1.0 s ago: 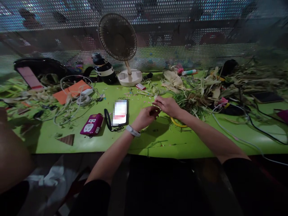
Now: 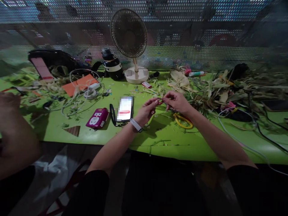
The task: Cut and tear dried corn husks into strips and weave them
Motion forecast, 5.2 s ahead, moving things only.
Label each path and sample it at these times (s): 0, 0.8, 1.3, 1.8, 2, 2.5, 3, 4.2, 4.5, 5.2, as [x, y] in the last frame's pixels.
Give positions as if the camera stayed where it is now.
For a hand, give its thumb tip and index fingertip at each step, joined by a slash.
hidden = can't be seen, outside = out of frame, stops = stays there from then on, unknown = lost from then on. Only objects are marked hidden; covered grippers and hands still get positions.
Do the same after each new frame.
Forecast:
small woven corn husk piece with loose strips: [161, 100] [161, 101] [162, 101] [163, 104] [163, 103] [164, 103] [164, 103] [163, 105] [163, 103] [165, 109]
left hand: [160, 101]/[158, 100] [161, 103]/[160, 98] [164, 106]/[163, 99] [162, 109]/[164, 101] [163, 109]/[165, 101] [162, 108]/[165, 101] [162, 109]/[165, 102] [161, 107]/[164, 104] [161, 110]/[163, 101] [164, 110]/[163, 108]
right hand: [160, 100]/[165, 100] [162, 104]/[160, 104] [164, 103]/[163, 105] [166, 106]/[165, 107] [165, 107]/[165, 108] [167, 106]/[166, 107] [166, 107]/[166, 108] [165, 107]/[165, 107] [166, 104]/[166, 104] [164, 107]/[165, 106]

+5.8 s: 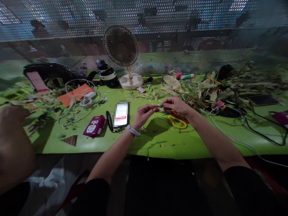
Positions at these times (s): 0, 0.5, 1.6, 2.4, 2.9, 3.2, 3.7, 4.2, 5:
small woven corn husk piece with loose strips: [160, 109] [158, 109] [160, 107] [155, 108] [157, 109] [158, 112] [158, 115] [160, 113] [160, 116]
left hand: [157, 110]/[158, 107] [160, 110]/[156, 111] [158, 108]/[156, 110] [156, 106]/[152, 110] [158, 108]/[154, 110] [158, 109]/[155, 110] [160, 111]/[158, 112] [158, 109]/[154, 109] [161, 114]/[159, 113]
right hand: [159, 106]/[162, 106] [159, 111]/[161, 110] [163, 100]/[163, 101] [156, 111]/[158, 113] [159, 104]/[161, 108] [160, 102]/[162, 108] [158, 103]/[162, 110] [160, 104]/[163, 107] [160, 107]/[163, 110]

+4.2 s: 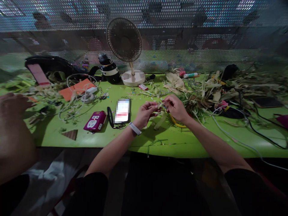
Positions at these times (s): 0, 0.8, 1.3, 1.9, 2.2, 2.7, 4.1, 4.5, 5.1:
left hand: [160, 107]/[156, 106] [163, 112]/[160, 111] [161, 110]/[158, 110] [161, 112]/[160, 111] [162, 116]/[162, 114] [161, 109]/[158, 108] [160, 109]/[159, 108] [158, 106]/[157, 104] [156, 106]/[156, 104]
right hand: [162, 101]/[165, 105] [162, 105]/[165, 108] [162, 105]/[166, 108] [162, 106]/[165, 108] [160, 108]/[163, 110] [163, 108]/[161, 107] [163, 114]/[157, 106] [161, 110]/[160, 110] [161, 110]/[158, 105]

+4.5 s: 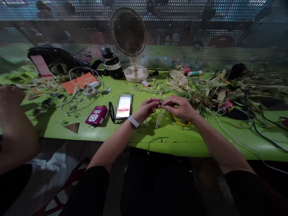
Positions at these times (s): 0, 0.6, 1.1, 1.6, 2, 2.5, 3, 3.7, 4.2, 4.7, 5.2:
left hand: [160, 103]/[159, 101] [158, 103]/[158, 101] [160, 103]/[159, 103] [161, 110]/[161, 104] [159, 109]/[156, 106] [159, 105]/[161, 103] [159, 105]/[161, 103] [160, 107]/[162, 105] [159, 105]/[162, 99] [162, 106]/[162, 105] [159, 106]/[160, 105]
right hand: [164, 108]/[162, 108] [163, 107]/[160, 102] [164, 107]/[160, 104] [163, 110]/[161, 111] [162, 111]/[162, 112] [161, 108]/[163, 109] [161, 103]/[165, 100] [163, 105]/[160, 104] [169, 101]/[167, 100] [169, 98]/[170, 98] [169, 98]/[169, 98]

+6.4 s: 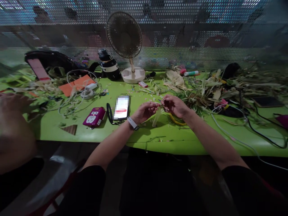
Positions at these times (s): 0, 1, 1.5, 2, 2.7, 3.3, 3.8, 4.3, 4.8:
left hand: [156, 105]/[156, 104] [155, 101]/[153, 103] [157, 103]/[156, 94] [155, 105]/[158, 94] [156, 104]/[157, 95] [152, 101]/[152, 97] [156, 103]/[156, 101] [158, 103]/[154, 104] [158, 106]/[158, 101]
right hand: [165, 100]/[165, 100] [162, 105]/[161, 105] [161, 104]/[159, 104] [161, 103]/[164, 106] [162, 101]/[165, 104] [161, 99]/[163, 101] [159, 101]/[162, 103] stops

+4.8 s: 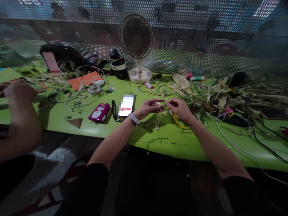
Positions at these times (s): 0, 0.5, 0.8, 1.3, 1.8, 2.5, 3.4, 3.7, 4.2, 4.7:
left hand: [163, 108]/[163, 103] [161, 106]/[159, 102] [162, 106]/[159, 104] [163, 105]/[158, 103] [164, 106]/[159, 103] [164, 110]/[161, 106] [162, 104]/[157, 104] [163, 106]/[160, 102] [164, 108]/[161, 107] [166, 111]/[162, 111]
right hand: [164, 105]/[166, 107] [166, 105]/[168, 108] [165, 106]/[167, 108] [162, 109]/[166, 108] [161, 110]/[162, 109] [162, 106]/[165, 108] stops

